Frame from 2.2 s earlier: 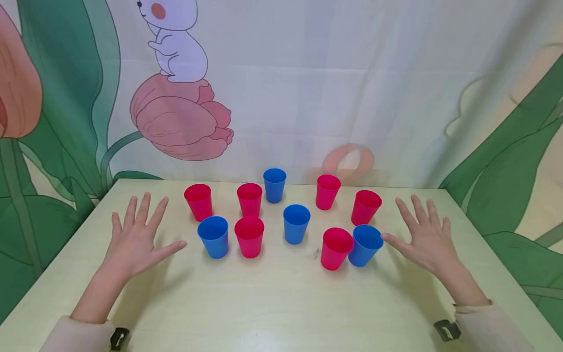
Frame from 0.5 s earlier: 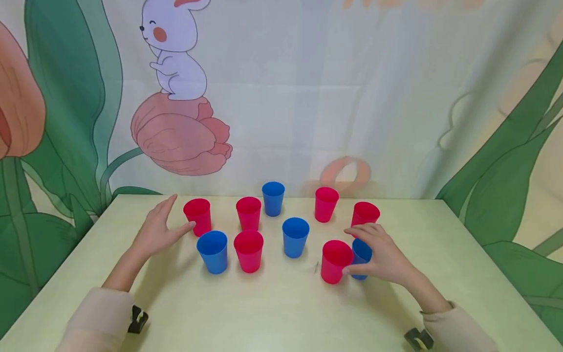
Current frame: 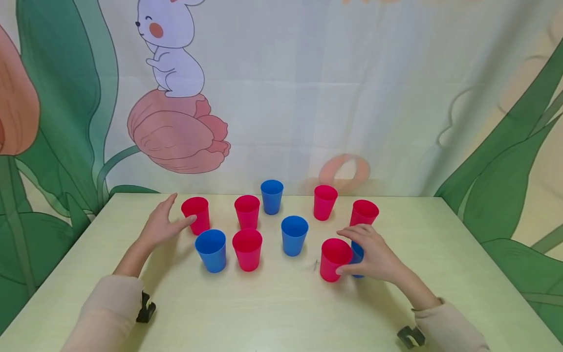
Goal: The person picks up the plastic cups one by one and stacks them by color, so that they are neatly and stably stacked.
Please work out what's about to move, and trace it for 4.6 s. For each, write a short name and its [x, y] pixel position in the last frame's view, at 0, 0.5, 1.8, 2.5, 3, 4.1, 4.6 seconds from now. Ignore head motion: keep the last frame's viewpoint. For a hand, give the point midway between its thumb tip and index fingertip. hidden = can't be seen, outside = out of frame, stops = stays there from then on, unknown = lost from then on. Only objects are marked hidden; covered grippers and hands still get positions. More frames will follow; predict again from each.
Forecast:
red plastic cup: [334, 259] [335, 259] [332, 246] [323, 229] [313, 222] [288, 204] [271, 200]
right hand: [332, 245] [333, 247] [331, 235] [322, 219] [312, 211] [289, 192] [276, 188]

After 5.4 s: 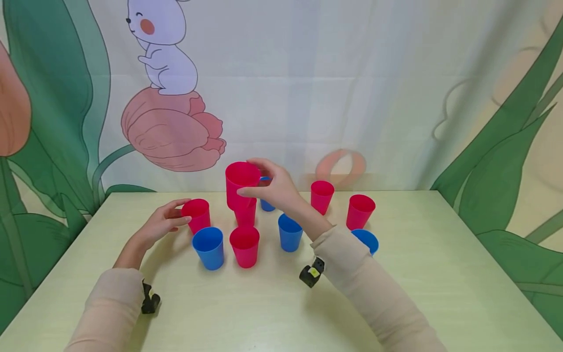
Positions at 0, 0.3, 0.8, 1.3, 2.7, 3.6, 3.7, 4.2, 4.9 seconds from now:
red plastic cup: [242, 186] [235, 182] [220, 179] [209, 180] [193, 199] [193, 207] [196, 208] stops
right hand: [247, 175] [240, 172] [227, 168] [217, 169] [201, 192] [206, 198] [208, 201] [209, 204] [212, 206]

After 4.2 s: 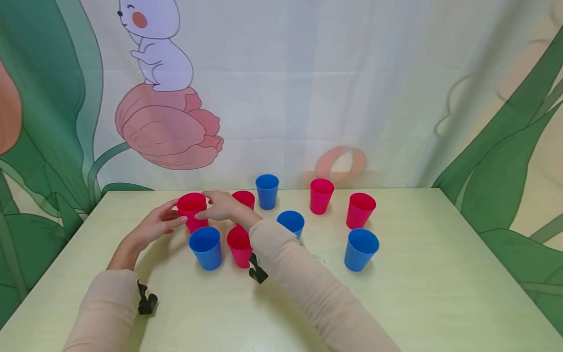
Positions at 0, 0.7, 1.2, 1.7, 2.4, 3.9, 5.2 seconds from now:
right hand: [207, 203] [209, 205] [221, 206] [236, 211] [250, 224] [248, 232] [247, 223]

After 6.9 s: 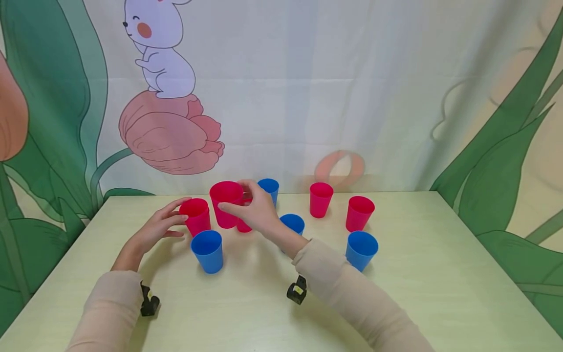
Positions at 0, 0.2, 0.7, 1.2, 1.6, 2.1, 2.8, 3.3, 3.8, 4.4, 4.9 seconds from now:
red plastic cup: [227, 204] [223, 200] [214, 190] [207, 184] [203, 185] [197, 187] [193, 197] [193, 203] [194, 210] stops
right hand: [233, 192] [230, 188] [221, 179] [216, 173] [212, 174] [204, 177] [201, 187] [202, 194] [203, 201] [207, 200] [218, 196]

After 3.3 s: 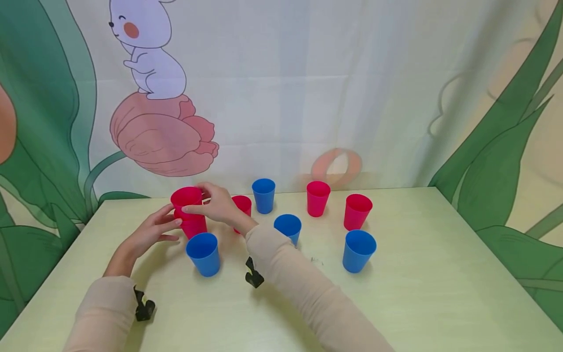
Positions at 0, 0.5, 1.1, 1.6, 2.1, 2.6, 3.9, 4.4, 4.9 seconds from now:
red plastic cup: [242, 209] [242, 209] [242, 209] [242, 209] [242, 209] [242, 209] [233, 216] [233, 216] [228, 215]
right hand: [197, 196] [198, 203] [202, 202] [212, 198] [230, 199] [243, 201] [246, 204] [245, 204] [241, 200]

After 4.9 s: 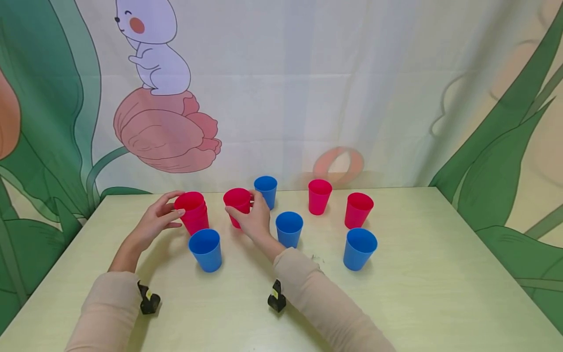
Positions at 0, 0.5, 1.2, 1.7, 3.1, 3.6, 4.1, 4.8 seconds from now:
red plastic cup: [238, 207] [231, 203] [224, 192] [217, 183] [190, 181] [191, 186] [189, 192] [191, 202]
right hand: [243, 197] [237, 193] [231, 182] [224, 173] [197, 169] [197, 177] [196, 183] [198, 193]

